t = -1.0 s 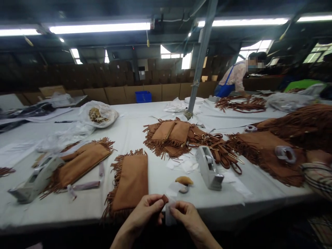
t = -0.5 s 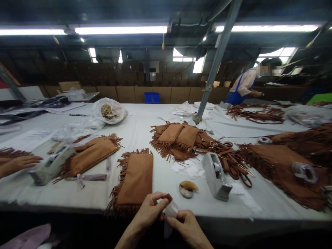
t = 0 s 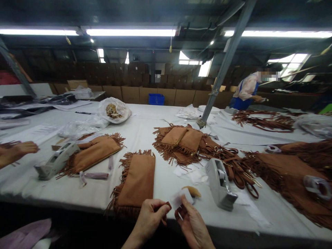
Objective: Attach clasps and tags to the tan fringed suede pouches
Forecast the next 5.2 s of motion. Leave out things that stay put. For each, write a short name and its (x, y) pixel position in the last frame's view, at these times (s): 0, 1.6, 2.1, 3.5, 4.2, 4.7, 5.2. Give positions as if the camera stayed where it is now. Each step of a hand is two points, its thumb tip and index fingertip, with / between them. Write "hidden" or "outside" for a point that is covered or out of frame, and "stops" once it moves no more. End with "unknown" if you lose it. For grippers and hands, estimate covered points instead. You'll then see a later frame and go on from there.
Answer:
long translucent sleeve: (179, 201) (176, 200) (173, 197) (142, 243) (121, 233) (124, 227) (123, 230)
left hand: (170, 203)/(171, 213) (157, 210)/(161, 214) (152, 211)/(155, 193) (133, 209)/(143, 231) (124, 235)/(123, 240) (127, 227)/(126, 237) (125, 222)/(126, 229)
right hand: (182, 196)/(182, 196) (163, 206)/(165, 208) (153, 208)/(154, 206) (150, 216)/(143, 212) (143, 215)/(135, 206) (135, 211)/(128, 209) (135, 211)/(129, 206)

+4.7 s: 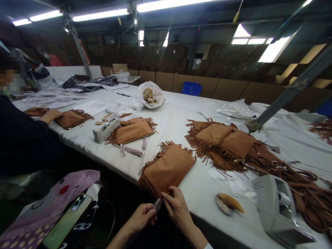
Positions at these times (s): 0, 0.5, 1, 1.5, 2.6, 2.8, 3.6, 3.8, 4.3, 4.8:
long translucent sleeve: (155, 207) (154, 210) (153, 208) (153, 207) (144, 219) (137, 226) (147, 210) (147, 207) (151, 203) (117, 235)
left hand: (158, 209)/(156, 216) (157, 204)/(156, 210) (156, 205)/(156, 208) (156, 204)/(156, 208) (158, 195)/(156, 200) (151, 192)/(153, 203) (149, 198)/(152, 210) (151, 199)/(152, 211) (149, 202)/(155, 202) (146, 207)/(152, 206)
right hand: (166, 198)/(161, 193) (167, 199)/(162, 192) (165, 200)/(160, 197) (163, 198)/(160, 200) (155, 202)/(155, 209) (153, 200)/(155, 208) (150, 197)/(151, 205) (150, 198)/(153, 204) (151, 196)/(153, 202) (151, 193)/(154, 201)

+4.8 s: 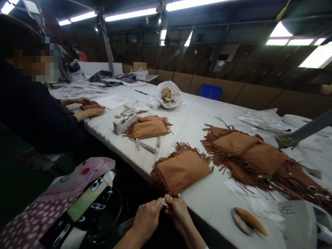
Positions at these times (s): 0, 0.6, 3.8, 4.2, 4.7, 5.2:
long translucent sleeve: (130, 224) (148, 221) (168, 204) stops
left hand: (159, 205)/(164, 205) (148, 201)/(151, 204) (164, 200)/(162, 196) (167, 202)/(166, 208) (166, 205)/(168, 210) (166, 205)/(169, 213)

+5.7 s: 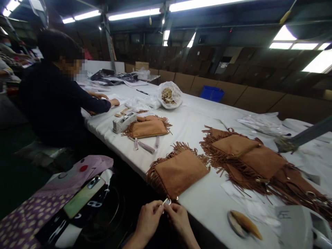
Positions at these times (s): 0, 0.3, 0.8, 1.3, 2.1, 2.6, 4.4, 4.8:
tan fringed suede pouch: (181, 173) (180, 173) (180, 174) (181, 177) (181, 180) (181, 183) (182, 176) (183, 177)
long translucent sleeve: (165, 204) (164, 204) (165, 204) (151, 234) (166, 218) (186, 219) stops
left hand: (163, 205)/(166, 207) (163, 204)/(165, 212) (163, 205)/(165, 209) (167, 210)/(165, 206) (168, 218)/(166, 210) unknown
right hand: (165, 200)/(168, 213) (168, 202)/(167, 215) (165, 206)/(164, 203) (170, 201)/(167, 208) (184, 217)/(187, 209) (195, 230)/(190, 233) (269, 209)/(270, 209) (279, 219)/(275, 219)

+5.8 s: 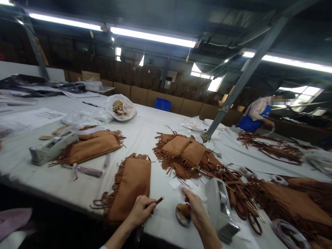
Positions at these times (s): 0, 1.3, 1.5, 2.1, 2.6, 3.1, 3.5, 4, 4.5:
short translucent sleeve: (183, 188) (163, 192) (163, 193) (165, 196) (164, 196) (164, 195) (164, 195) (161, 199) (167, 198)
left hand: (155, 203)/(157, 208) (155, 198)/(156, 206) (155, 199)/(156, 206) (157, 198)/(159, 204) (156, 199)/(159, 203) (155, 198)/(157, 204) (155, 201)/(158, 203) (157, 203)/(160, 192) (157, 197)/(157, 203)
right hand: (183, 186)/(183, 193) (163, 189)/(162, 192) (164, 190)/(162, 194) (166, 190)/(165, 196) (165, 189)/(163, 196) (166, 189)/(164, 196) (166, 189)/(164, 196) (162, 193)/(161, 204) (168, 191)/(167, 200)

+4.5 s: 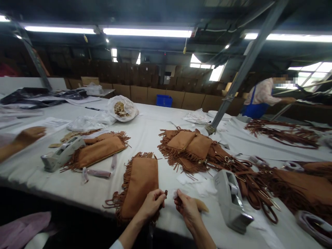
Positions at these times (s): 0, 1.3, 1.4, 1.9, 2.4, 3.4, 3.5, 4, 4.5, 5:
tan fringed suede pouch: (140, 185) (150, 187) (150, 186) (148, 186) (147, 185) (144, 187) (143, 188) (142, 186) (140, 186) (133, 183)
short translucent sleeve: (176, 194) (175, 197) (175, 197) (173, 198) (173, 197) (167, 206) (167, 208) (164, 201) (163, 210) (125, 228)
left hand: (165, 195)/(166, 200) (168, 200)/(164, 206) (169, 200)/(164, 206) unknown
right hand: (177, 188)/(176, 196) (180, 193)/(175, 200) (180, 193)/(176, 200) (176, 193)/(171, 202) (176, 195)/(175, 206) (162, 212)/(163, 217) (161, 209)/(163, 217) (163, 200)/(163, 211) (159, 209)/(159, 211) (129, 225)/(131, 226)

